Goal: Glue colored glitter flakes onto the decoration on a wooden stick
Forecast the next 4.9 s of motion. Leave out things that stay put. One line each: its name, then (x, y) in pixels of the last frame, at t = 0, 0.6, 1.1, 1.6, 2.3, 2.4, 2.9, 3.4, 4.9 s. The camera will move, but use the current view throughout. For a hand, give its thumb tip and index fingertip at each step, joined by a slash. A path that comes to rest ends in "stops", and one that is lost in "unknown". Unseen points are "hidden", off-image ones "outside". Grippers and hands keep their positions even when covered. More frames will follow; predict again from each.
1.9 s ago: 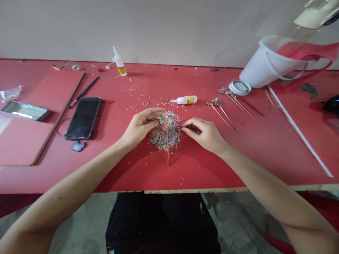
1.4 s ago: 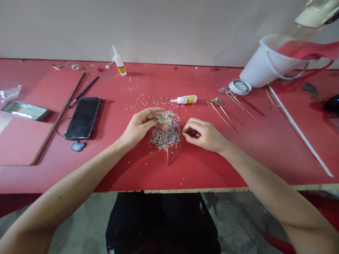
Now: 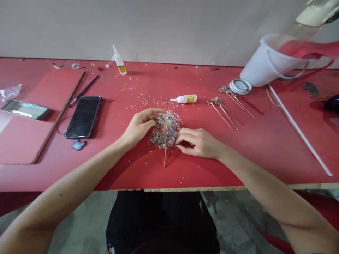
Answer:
wooden stick with glittery decoration: (166, 137) (166, 137) (165, 138) (165, 138) (166, 138) (166, 138) (166, 138) (171, 143) (174, 146)
small dark picker tool: (176, 145) (176, 144) (176, 144) (175, 145) (176, 145) (176, 145) (176, 145) (180, 134) (178, 133)
left hand: (157, 124)/(166, 113) (157, 124)/(167, 113) (157, 124)/(166, 113) (157, 124)/(166, 113) (157, 124)/(167, 113) (157, 125)/(167, 113) (158, 124)/(167, 113) (163, 129)/(172, 118) (167, 130)/(174, 120)
right hand: (179, 145)/(178, 146) (179, 145)/(178, 145) (179, 145)/(178, 146) (178, 145)/(177, 146) (178, 145)/(178, 146) (179, 145)/(178, 146) (179, 145)/(178, 146) (182, 137)/(182, 138) (182, 136)/(181, 137)

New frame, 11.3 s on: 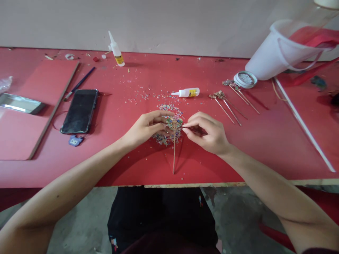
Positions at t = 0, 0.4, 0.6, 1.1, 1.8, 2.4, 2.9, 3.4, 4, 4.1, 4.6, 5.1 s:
wooden stick with glittery decoration: (174, 142) (174, 143) (174, 142) (174, 142) (174, 143) (168, 136) (164, 136) stops
small dark picker tool: (182, 127) (179, 131) (179, 131) (179, 130) (180, 129) (183, 120) (176, 138) (175, 137) (174, 135) (171, 139) (169, 138) (173, 138)
left hand: (167, 125)/(175, 115) (167, 125)/(175, 115) (168, 125)/(175, 115) (168, 126)/(175, 115) (168, 125)/(175, 115) (162, 113)/(169, 110) (161, 111)/(166, 111) stops
right hand: (185, 131)/(184, 130) (183, 134)/(182, 135) (184, 133)/(182, 135) (184, 133)/(182, 133) (185, 132)/(182, 133) (186, 122)/(188, 123) (179, 140)/(178, 140) (178, 139)/(177, 140) (177, 137)/(175, 136) (176, 139)/(174, 138) (174, 141)/(171, 139) (177, 140)/(174, 139)

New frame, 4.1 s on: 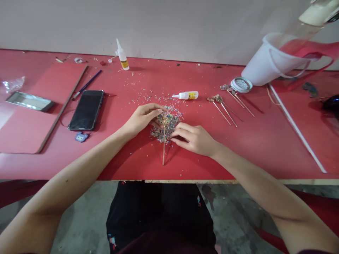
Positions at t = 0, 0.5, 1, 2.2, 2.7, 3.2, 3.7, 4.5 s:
small dark picker tool: (171, 138) (169, 137) (174, 136) (171, 128) (172, 131) (171, 138) (175, 129) (177, 134)
right hand: (176, 138)/(175, 136) (174, 139)/(171, 137) (177, 138)/(174, 138) (174, 131)/(172, 129) (176, 132)/(173, 131) (176, 138)/(173, 137) (178, 132)/(176, 131) (181, 135)/(178, 135)

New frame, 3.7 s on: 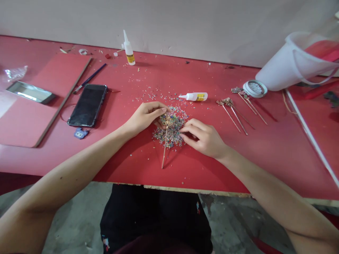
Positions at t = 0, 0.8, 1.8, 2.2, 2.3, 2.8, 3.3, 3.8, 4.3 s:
small dark picker tool: (180, 132) (181, 138) (183, 135) (186, 133) (185, 137) (186, 130) (184, 132) (182, 135) (183, 135)
right hand: (183, 136)/(180, 134) (185, 140)/(182, 139) (187, 138)/(184, 137) (190, 136)/(187, 135) (189, 139)/(186, 138) (189, 134)/(186, 133) (188, 136)/(185, 134) (187, 136)/(183, 134) (187, 138)/(182, 136)

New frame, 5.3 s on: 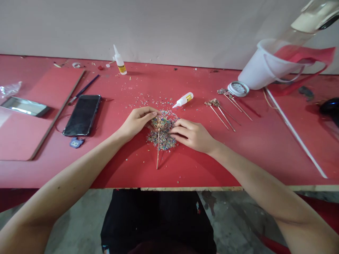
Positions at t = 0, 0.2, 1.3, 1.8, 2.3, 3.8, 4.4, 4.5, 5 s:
small dark picker tool: (169, 133) (178, 128) (179, 128) hidden hidden (169, 133) (171, 130) (176, 128) (175, 125)
right hand: (174, 134)/(171, 133) (181, 131)/(178, 130) (182, 130)/(180, 130) (190, 121)/(191, 124) (196, 111)/(189, 109) (174, 134)/(169, 134) (175, 132)/(171, 131) (178, 130)/(175, 129) (178, 128)/(176, 127)

